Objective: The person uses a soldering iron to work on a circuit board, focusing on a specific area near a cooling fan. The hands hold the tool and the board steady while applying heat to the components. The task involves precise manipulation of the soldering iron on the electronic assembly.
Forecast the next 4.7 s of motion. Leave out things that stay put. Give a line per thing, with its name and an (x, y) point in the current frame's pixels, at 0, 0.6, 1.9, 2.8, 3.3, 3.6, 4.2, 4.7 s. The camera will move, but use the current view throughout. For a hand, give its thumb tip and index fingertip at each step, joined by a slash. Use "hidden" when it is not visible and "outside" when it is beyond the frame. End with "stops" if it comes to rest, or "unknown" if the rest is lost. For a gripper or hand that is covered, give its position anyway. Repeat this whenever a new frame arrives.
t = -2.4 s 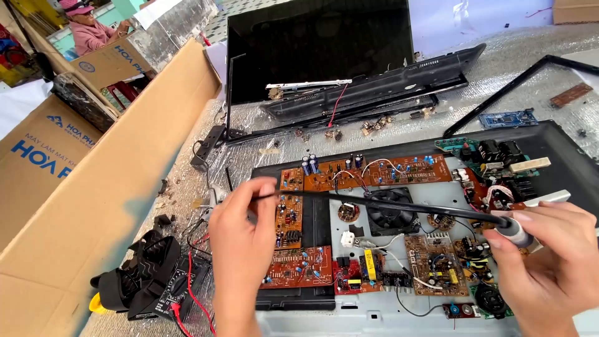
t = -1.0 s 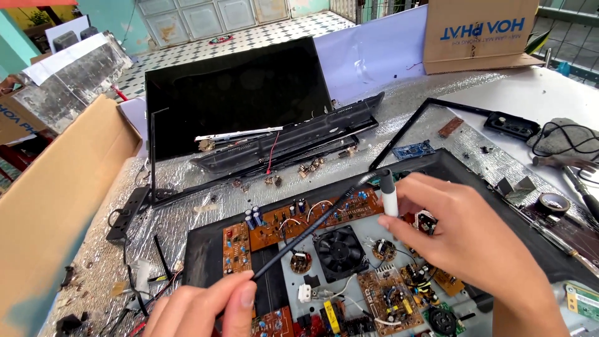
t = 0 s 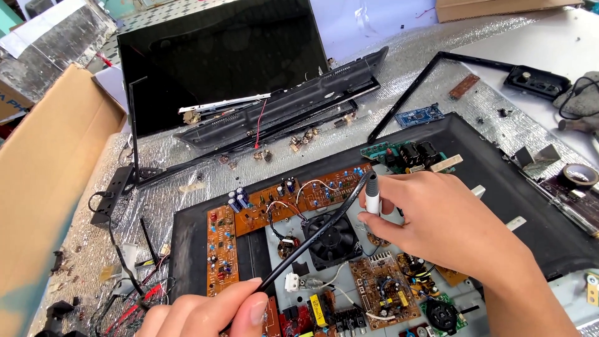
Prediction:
left hand: (255, 296)/(256, 283) (262, 301)/(261, 285) (268, 308)/(263, 289) (271, 310)/(265, 291) (270, 314)/(266, 294) stops
right hand: (363, 219)/(387, 217) (362, 222)/(395, 220) (367, 226)/(395, 221) (371, 227)/(398, 223) (377, 220)/(374, 214) (373, 223)/(375, 215) (372, 223)/(383, 221) (372, 221)/(373, 217)

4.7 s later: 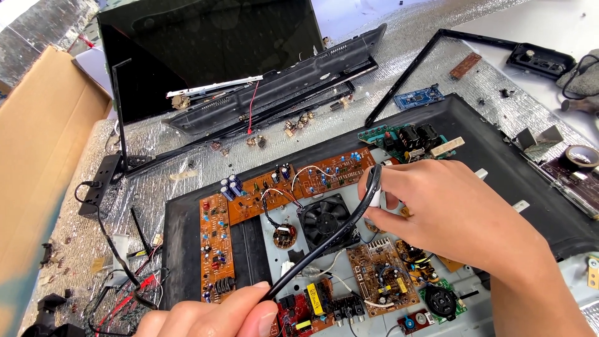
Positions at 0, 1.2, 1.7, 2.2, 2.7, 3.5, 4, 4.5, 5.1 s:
white and grey soldering iron with black cord: (374, 194) (384, 189) (384, 188) (408, 160) (417, 150) (347, 186) (343, 189) (345, 193) (348, 197)
left hand: (268, 307)/(262, 288) (271, 314)/(267, 290) (272, 313)/(268, 290) (260, 302)/(261, 277) (268, 288)/(272, 266) (274, 293)/(276, 273) (278, 295)/(278, 275) stops
right hand: (372, 209)/(373, 204) (389, 205)/(379, 196) (379, 207)/(377, 198) (377, 165)/(382, 154) (394, 156)/(403, 164) (335, 202)/(358, 201) (331, 200)/(354, 201) (330, 201)/(352, 211) (335, 206)/(339, 199)

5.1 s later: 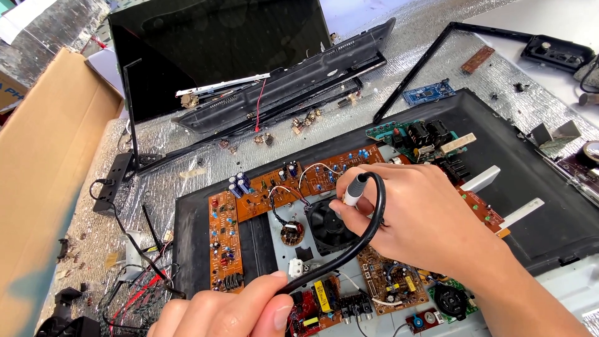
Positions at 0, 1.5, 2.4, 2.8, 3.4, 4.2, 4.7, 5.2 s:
right hand: (339, 205)/(343, 198) (333, 208)/(348, 216) (335, 204)/(340, 200) (336, 205)/(342, 199) (331, 205)/(367, 220) (334, 200)/(353, 206) (328, 202)/(332, 198) (329, 202)/(334, 198)

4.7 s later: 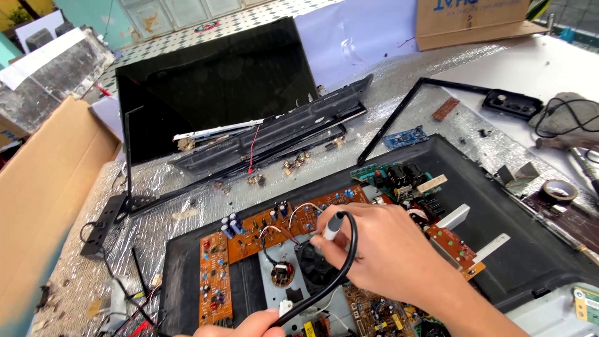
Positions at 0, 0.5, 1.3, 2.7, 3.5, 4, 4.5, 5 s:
right hand: (316, 238)/(320, 234) (317, 238)/(322, 234) (323, 241)/(329, 235) (320, 241)/(348, 256) (318, 240)/(332, 246) (324, 238)/(330, 234) stops

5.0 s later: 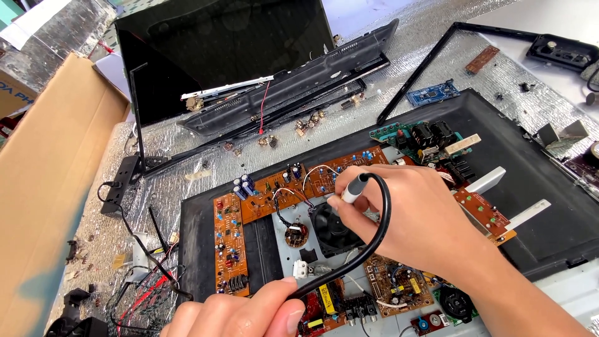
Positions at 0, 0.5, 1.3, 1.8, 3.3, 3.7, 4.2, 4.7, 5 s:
right hand: (336, 199)/(347, 200) (336, 204)/(345, 204) (335, 203)/(370, 222) (339, 202)/(349, 202) (337, 204)/(348, 206) (336, 204)/(347, 205) (336, 203)/(346, 204) (339, 201)/(346, 193) (340, 200)/(348, 195)

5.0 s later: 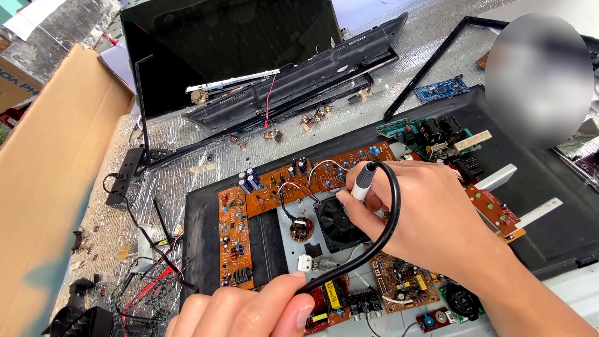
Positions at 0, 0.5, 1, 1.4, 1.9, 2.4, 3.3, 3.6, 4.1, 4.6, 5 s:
right hand: (347, 195)/(356, 189) (346, 195)/(355, 191) (341, 199)/(354, 202) (340, 196)/(355, 199) (342, 199)/(352, 199) (348, 193)/(356, 187) (345, 192)/(354, 187) (347, 194)/(355, 188) (343, 193)/(353, 190) stops

